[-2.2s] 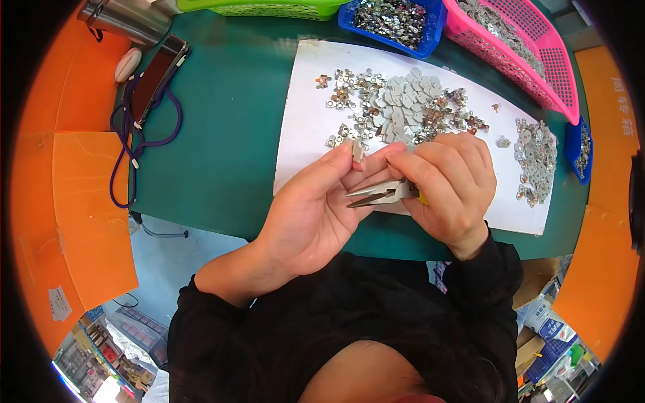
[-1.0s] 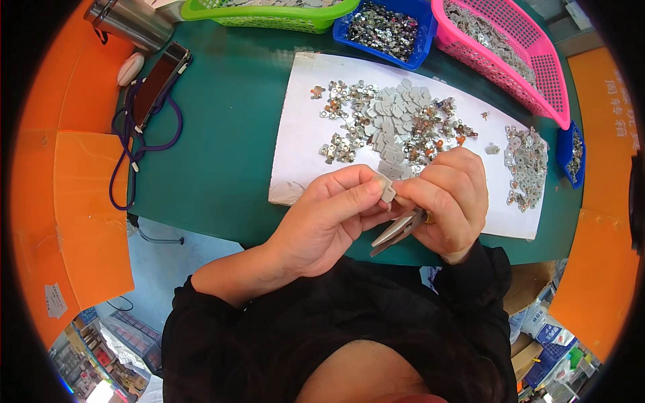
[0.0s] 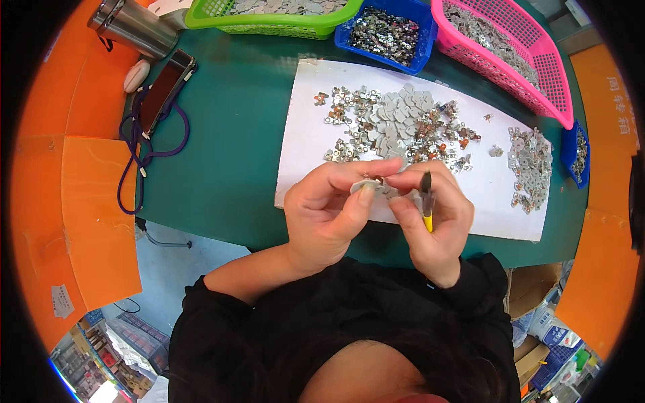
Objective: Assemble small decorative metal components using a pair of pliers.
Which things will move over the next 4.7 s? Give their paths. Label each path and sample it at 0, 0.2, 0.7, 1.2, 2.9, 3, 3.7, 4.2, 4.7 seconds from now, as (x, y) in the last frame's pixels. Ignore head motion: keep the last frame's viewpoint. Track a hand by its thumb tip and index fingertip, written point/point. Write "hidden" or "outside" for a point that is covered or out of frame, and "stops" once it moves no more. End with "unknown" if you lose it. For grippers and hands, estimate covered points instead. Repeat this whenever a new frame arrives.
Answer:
yellow-handled needle-nose pliers: (427, 196) (418, 186) (426, 188) (420, 208) (415, 188) (418, 188) (414, 186) (409, 183) (401, 206)
flat grey notched plate: (365, 185) (367, 196) (366, 191) (371, 188) (350, 180) (350, 180) (357, 189) (366, 185) (347, 159)
left hand: (368, 193)/(371, 186) (371, 202)/(377, 190) (371, 196)/(373, 184) (374, 191)/(375, 181) (355, 185)/(369, 162) (354, 185)/(368, 163) (364, 188)/(373, 168) (358, 178)/(372, 163) (345, 158)/(359, 163)
right hand: (387, 199)/(393, 178) (381, 207)/(377, 187) (386, 204)/(384, 184) (387, 201)/(397, 186) (424, 192)/(424, 161) (425, 193)/(426, 161) (429, 191)/(426, 163) (429, 195)/(423, 165) (397, 223)/(382, 216)

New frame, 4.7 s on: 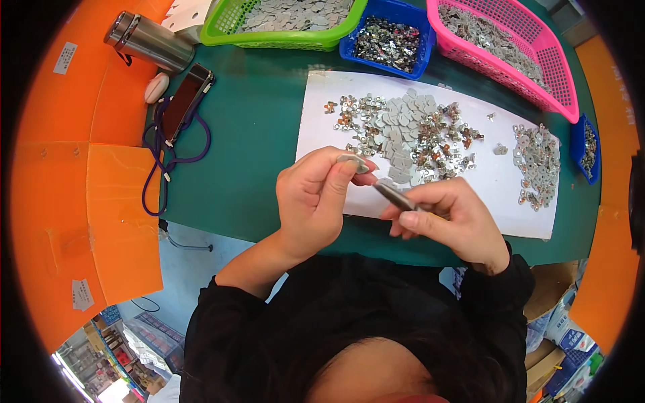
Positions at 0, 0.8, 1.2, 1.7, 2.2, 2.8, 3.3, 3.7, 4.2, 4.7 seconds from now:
yellow-handled needle-nose pliers: (405, 205) (400, 205) (414, 199) (410, 200) (406, 200) (406, 194) (499, 171) (548, 165) (477, 193) (456, 181)
flat grey notched plate: (353, 162) (357, 180) (366, 168) (362, 174) (357, 175) (357, 172) (481, 132) hidden hidden hidden
left hand: (350, 161)/(364, 165) (355, 175)/(356, 185) (364, 166)/(366, 186) (362, 175)/(367, 191) (360, 176)/(365, 188) (358, 172)/(367, 185) (336, 160)/(349, 166) (388, 172)/(388, 155) (390, 169)/(392, 159) (393, 154)/(393, 143)
right hand: (401, 220)/(388, 214) (393, 220)/(389, 212) (409, 209)/(405, 196) (404, 211)/(401, 195) (398, 212)/(402, 195) (405, 205)/(409, 190) (492, 178)/(491, 176) (544, 162)/(551, 163) (473, 194)/(474, 180) (451, 184)/(456, 171)

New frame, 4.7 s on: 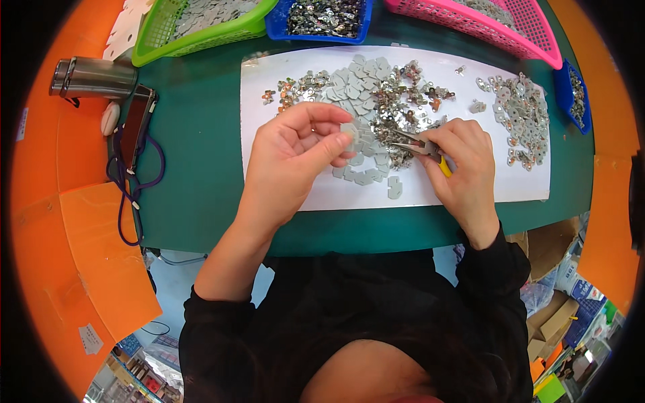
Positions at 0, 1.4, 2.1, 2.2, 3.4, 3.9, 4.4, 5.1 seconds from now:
yellow-handled needle-nose pliers: (430, 149) (414, 134) (434, 155) (423, 169) (427, 204) (428, 190) (400, 170) (393, 190)
flat grey notched plate: (349, 135) (356, 154) (364, 157) (366, 164) (369, 179) (360, 185) (351, 175) (354, 189)
small coppery metal clip: hidden hidden (396, 150) (391, 155) (371, 174) (366, 181) (363, 175) (365, 188)
left hand: (345, 133)/(344, 120) (346, 147)/(353, 126) (348, 154)/(356, 133) (351, 159)/(356, 136) (362, 182)/(365, 160) (338, 181)/(347, 165) (350, 176)/(341, 163) (343, 187)/(343, 177)
right hand: (425, 154)/(428, 138) (399, 133)/(398, 124) (395, 159)/(400, 135) (398, 165)/(395, 139) (376, 192)/(400, 171) (383, 191)/(399, 161) (386, 188)/(393, 151) (375, 207)/(384, 174)

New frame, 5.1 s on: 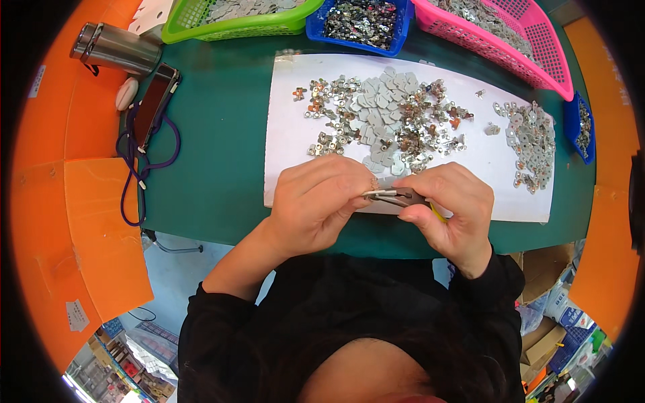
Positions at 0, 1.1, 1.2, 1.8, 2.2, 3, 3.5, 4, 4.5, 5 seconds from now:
yellow-handled needle-nose pliers: (411, 198) (410, 208) (408, 210) (404, 213) (418, 177) (404, 191) (407, 192) (387, 241) (415, 160) (351, 165)
flat grey notched plate: (377, 193) (369, 201) (370, 204) (368, 211) (365, 176) hidden hidden hidden (271, 200) (258, 163)
small coppery metal clip: (386, 193) (371, 201) (372, 205) (371, 211) (366, 181) hidden hidden hidden hidden (262, 154)
left hand: (367, 190)/(367, 180) (348, 199)/(348, 193) (347, 201)/(347, 195) (358, 202)/(351, 202) (353, 176)/(347, 180) (342, 195)/(344, 192) (347, 197)/(350, 196) (350, 257)/(338, 248) (265, 194)/(264, 204) (237, 157)/(262, 170)
right hand: (393, 213)/(404, 182) (409, 198)/(407, 229) (407, 200)/(407, 228) (408, 213)/(406, 215) (421, 189)/(424, 177) (420, 199)/(433, 182) (416, 198)/(430, 185) (394, 252)/(416, 237) (398, 180)/(395, 157) (370, 162)/(354, 150)

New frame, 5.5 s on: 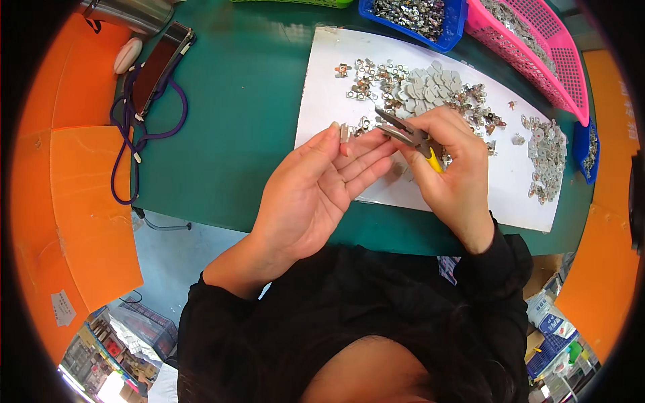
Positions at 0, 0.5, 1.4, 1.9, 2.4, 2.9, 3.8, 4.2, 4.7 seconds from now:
yellow-handled needle-nose pliers: (417, 139) (465, 125) (412, 143) (431, 146) (392, 175) (386, 211) (410, 161) (463, 180) (475, 205)
flat grey notched plate: (344, 133) (335, 156) (315, 153) (376, 199) (350, 189) (287, 172) (334, 165) (407, 160) (427, 178)
small silver metal clip: hidden hidden hidden hidden hidden hidden hidden (418, 158) (437, 171)
left hand: (325, 121)/(349, 153) (321, 143)/(343, 147) (289, 144)/(315, 153) (368, 192)/(361, 189) (344, 179)/(340, 178) (271, 158)/(292, 165) (317, 145)/(347, 159) (382, 148)/(401, 168) (413, 165)/(423, 196)
right hand: (409, 144)/(409, 130) (443, 133)/(444, 117) (420, 152)/(413, 130) (429, 151)/(426, 130) (411, 173)/(393, 154) (399, 207)/(384, 184) (407, 166)/(404, 150) (422, 159)/(425, 157) (426, 169)/(445, 168)

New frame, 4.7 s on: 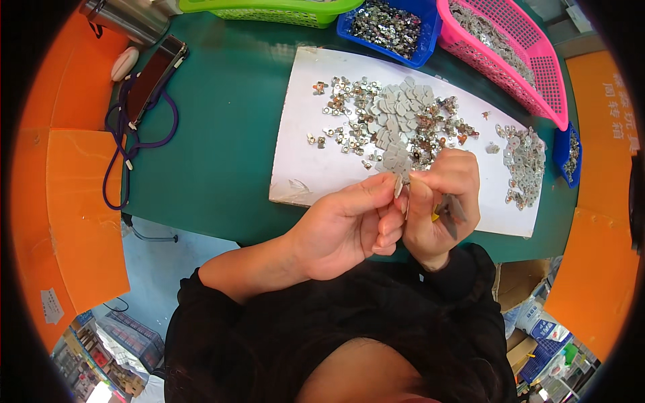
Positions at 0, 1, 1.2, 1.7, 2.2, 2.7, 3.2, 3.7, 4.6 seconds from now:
yellow-handled needle-nose pliers: (445, 210) (424, 242) (415, 222) (429, 195) (420, 219) (417, 190) (405, 194) (413, 210) (414, 192)
flat grey notched plate: (398, 185) (394, 197) (390, 186) (378, 183) (364, 190) (364, 194) (361, 198) (364, 200) (363, 180)
small silver metal clip: (407, 178) (397, 183) (395, 184) (389, 181) (373, 184) (372, 188) (366, 193) (367, 192) (365, 174)
left hand: (385, 173)/(394, 202) (385, 184)/(387, 214) (383, 176)/(388, 206) (375, 186)/(377, 180) (365, 192)/(370, 172) (368, 194)/(371, 176) (365, 196)/(359, 180) (370, 197)/(364, 185) (366, 177)/(360, 176)
right hand: (397, 177)/(415, 175) (389, 214)/(404, 193) (395, 190)/(404, 180) (383, 203)/(387, 169) (403, 208)/(395, 175) (425, 191)/(419, 154) (428, 198)/(412, 165) (406, 233)/(402, 226) (401, 210)/(409, 186)

